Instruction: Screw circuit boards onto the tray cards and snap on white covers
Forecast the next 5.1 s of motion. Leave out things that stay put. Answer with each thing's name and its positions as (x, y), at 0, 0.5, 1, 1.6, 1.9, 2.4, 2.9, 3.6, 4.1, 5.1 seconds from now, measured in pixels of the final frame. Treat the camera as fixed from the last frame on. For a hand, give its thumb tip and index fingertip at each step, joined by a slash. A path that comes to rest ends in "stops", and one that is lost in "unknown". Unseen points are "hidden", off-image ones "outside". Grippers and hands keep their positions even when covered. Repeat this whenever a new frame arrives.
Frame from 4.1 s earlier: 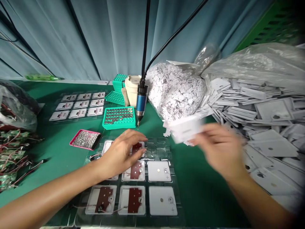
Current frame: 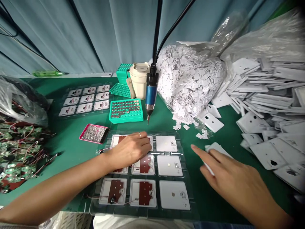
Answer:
white plastic cover: (211, 165) (199, 163) (204, 158) (143, 143) (142, 144) (142, 144) (146, 142) (144, 146) (146, 146) (143, 144)
white plastic cover: (220, 151) (220, 151) (220, 151) (220, 151) (220, 151) (220, 151) (220, 151) (220, 151) (220, 151) (220, 157)
left hand: (150, 149)/(145, 153) (148, 148)/(147, 152) (136, 151)/(142, 136) (126, 150)/(129, 138) (135, 149)/(136, 141) (133, 150)/(135, 147) (134, 143)/(135, 145) (133, 145)/(138, 144) (135, 147)/(134, 149) (124, 161)/(125, 160)
right hand: (206, 162)/(196, 148) (205, 171)/(197, 155) (203, 164)/(202, 149) (145, 147)/(142, 142) (146, 146)/(145, 145) (146, 148)/(144, 144) (147, 146)/(142, 142) (146, 149)/(144, 145) (146, 146)/(149, 147) (219, 166)/(222, 151)

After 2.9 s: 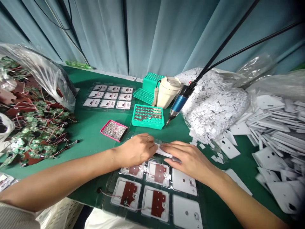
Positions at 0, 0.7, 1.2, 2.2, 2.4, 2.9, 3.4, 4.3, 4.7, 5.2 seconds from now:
white plastic cover: (238, 180) (238, 180) (238, 180) (235, 185) (237, 186) (224, 175) (222, 181) (166, 179) (156, 173) (158, 175)
left hand: (155, 149)/(153, 151) (154, 151)/(157, 150) (156, 153)/(155, 155) (146, 164)/(145, 164) (158, 161)/(158, 159) (168, 189)/(172, 185) (164, 187)/(165, 189) (143, 173)/(149, 158) (145, 179)/(150, 165) (150, 177)/(150, 174)
right hand: (166, 155)/(161, 150) (164, 158)/(164, 153) (167, 155)/(170, 157) (234, 195)/(238, 179) (236, 193)/(237, 179) (226, 186)/(226, 171) (223, 191)/(224, 176) (174, 191)/(169, 183) (163, 180)/(157, 176) (160, 177)/(160, 176)

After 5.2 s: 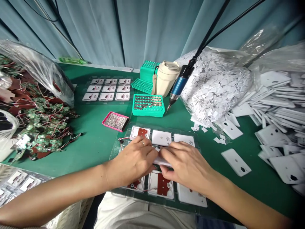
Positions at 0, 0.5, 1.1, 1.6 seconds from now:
left hand: (154, 160)/(155, 158) (157, 153)/(159, 150) (156, 156)/(157, 154) (158, 157)/(156, 159)
right hand: (164, 160)/(164, 159) (175, 156)/(167, 152) (169, 163)/(161, 158) (169, 158)/(169, 159)

